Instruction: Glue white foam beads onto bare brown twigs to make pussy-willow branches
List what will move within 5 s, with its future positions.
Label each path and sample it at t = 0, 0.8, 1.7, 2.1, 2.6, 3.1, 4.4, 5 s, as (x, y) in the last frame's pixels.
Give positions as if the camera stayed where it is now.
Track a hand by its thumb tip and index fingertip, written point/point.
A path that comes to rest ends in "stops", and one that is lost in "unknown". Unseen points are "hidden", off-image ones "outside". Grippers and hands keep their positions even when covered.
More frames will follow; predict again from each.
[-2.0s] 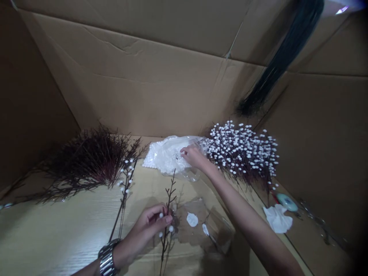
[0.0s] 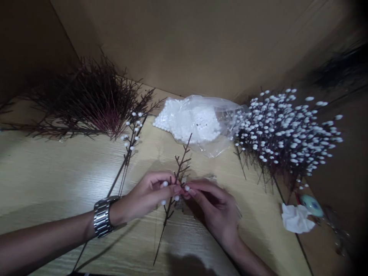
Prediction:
brown twig with white beads: (171, 199) (172, 199) (173, 199) (173, 199) (173, 200) (173, 202) (171, 207) (170, 204)
white foam bead: (187, 188) (187, 189) (188, 186) (187, 188) (187, 188) (186, 189) (187, 191) (186, 196)
left hand: (182, 188)/(179, 194) (183, 188)/(184, 199) (183, 188)/(180, 197) (183, 189)/(181, 200) (184, 190)/(180, 202) (184, 190)/(183, 201) (186, 191)/(180, 199) (184, 192)/(177, 200)
right hand: (190, 190)/(186, 187) (189, 189)/(187, 188) (190, 188)/(187, 185) (189, 189)/(187, 188) (189, 189)/(188, 188) (188, 189)/(186, 187) (205, 124)/(201, 123) (193, 187)/(189, 184)

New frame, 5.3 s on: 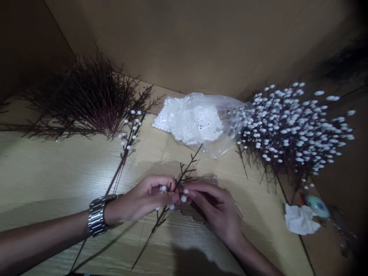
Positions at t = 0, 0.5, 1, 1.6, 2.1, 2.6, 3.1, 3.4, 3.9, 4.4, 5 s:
brown twig with white beads: (166, 205) (165, 206) (166, 211) (163, 228) (170, 227) (159, 214) (162, 213) (164, 213) (161, 215) (161, 210) (161, 207)
white foam bead: (183, 199) (183, 199) (184, 205) (184, 226) hidden hidden hidden hidden hidden hidden hidden
white foam bead: (186, 191) (184, 193) (186, 198) (185, 217) hidden hidden hidden hidden hidden hidden hidden
left hand: (182, 194)/(172, 203) (182, 193)/(173, 203) (182, 200)/(175, 208) (185, 225)/(177, 228) (178, 187)/(187, 199) (183, 200)/(177, 206) (182, 198)/(182, 202) (181, 197)/(181, 196) (180, 194)/(180, 193) (181, 193)/(174, 195) (180, 189)/(173, 191)
right hand: (189, 192)/(184, 189) (187, 193)/(181, 191) (216, 168)/(212, 167) (217, 173)/(218, 173) (217, 161)/(219, 166) (194, 153)/(192, 160) (198, 154)/(196, 159) (201, 154)/(200, 161) (198, 154)/(197, 161) (210, 120)/(205, 122) (211, 133)/(207, 134)

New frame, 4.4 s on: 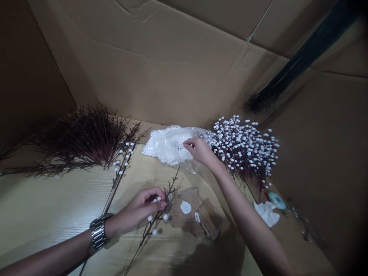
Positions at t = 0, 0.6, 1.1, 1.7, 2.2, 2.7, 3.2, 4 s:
brown twig with white beads: (154, 219) (153, 217) (153, 216) (152, 218) (152, 218) (152, 216) (153, 217) (161, 227)
left hand: (168, 202)/(164, 206) (167, 199)/(162, 202) (167, 197)/(165, 200) (168, 197)/(166, 201) (167, 197)/(167, 203) (167, 197)/(167, 202) (168, 197)/(168, 203) (162, 192)/(173, 198)
right hand: (185, 146)/(182, 147) (185, 155)/(182, 156) (175, 201)/(171, 196) (174, 203)/(169, 196) (175, 203)/(168, 197) (174, 205)/(167, 197) (175, 205)/(167, 198) (186, 172)/(188, 176)

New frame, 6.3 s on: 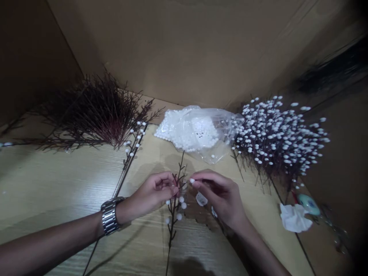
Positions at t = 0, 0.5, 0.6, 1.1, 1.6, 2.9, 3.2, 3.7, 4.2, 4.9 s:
brown twig with white beads: (174, 213) (172, 213) (171, 213) (163, 214) (162, 215) (160, 215) (160, 214) (160, 213) (160, 213) (164, 216)
white foam bead: (191, 181) (188, 184) (188, 184) (187, 186) (188, 187) (186, 186) (187, 186) (186, 186) (183, 186) (186, 191)
right hand: (193, 185)/(191, 180) (192, 188)/(187, 183) (192, 188)/(189, 184) (192, 190)/(186, 186) (195, 196)/(188, 189) (190, 194)/(186, 189) (190, 193)/(188, 189) (189, 192)/(187, 187) (186, 192)/(182, 188) (210, 152)/(209, 154)

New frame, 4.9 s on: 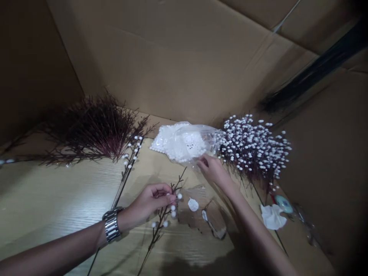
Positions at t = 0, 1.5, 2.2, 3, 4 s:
brown twig with white beads: (161, 220) (170, 227) (174, 229) (172, 229) (170, 220)
white foam bead: hidden (191, 171) (195, 172) (192, 173) (184, 192)
left hand: (177, 197)/(172, 201) (174, 189)/(177, 202) (177, 193)/(177, 203) (181, 204)/(175, 208) (180, 198)/(174, 205)
right hand: (199, 162)/(198, 164) (186, 174)/(186, 177) (190, 174)/(190, 177) (189, 175)/(185, 176) (187, 195)/(183, 191)

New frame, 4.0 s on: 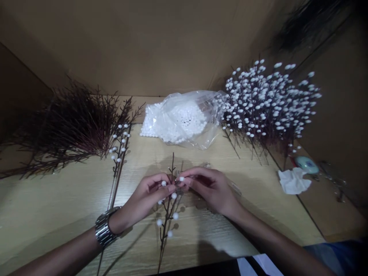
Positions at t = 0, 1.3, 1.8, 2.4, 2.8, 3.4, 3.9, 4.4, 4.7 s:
brown twig with white beads: (168, 212) (162, 211) (159, 212) (156, 216) (155, 216) (156, 215) (157, 215) (159, 224) (176, 224)
white foam bead: hidden hidden hidden (174, 181) (174, 181) (174, 183) (174, 183) (181, 190) hidden
left hand: (176, 185)/(172, 194) (173, 183)/(170, 192) (172, 183)/(167, 192) (173, 184)/(167, 192) (174, 185)/(169, 193) (174, 185)/(171, 193) (174, 185)/(170, 193) (179, 194)/(174, 201) (169, 182)/(183, 181)
right hand: (184, 181)/(179, 177) (200, 144)/(195, 136) (185, 122)/(183, 125) (180, 183)/(174, 180) (180, 184)/(172, 181) (180, 185)/(172, 184) (180, 185)/(172, 183) (177, 164)/(179, 166) (186, 167)/(190, 168)

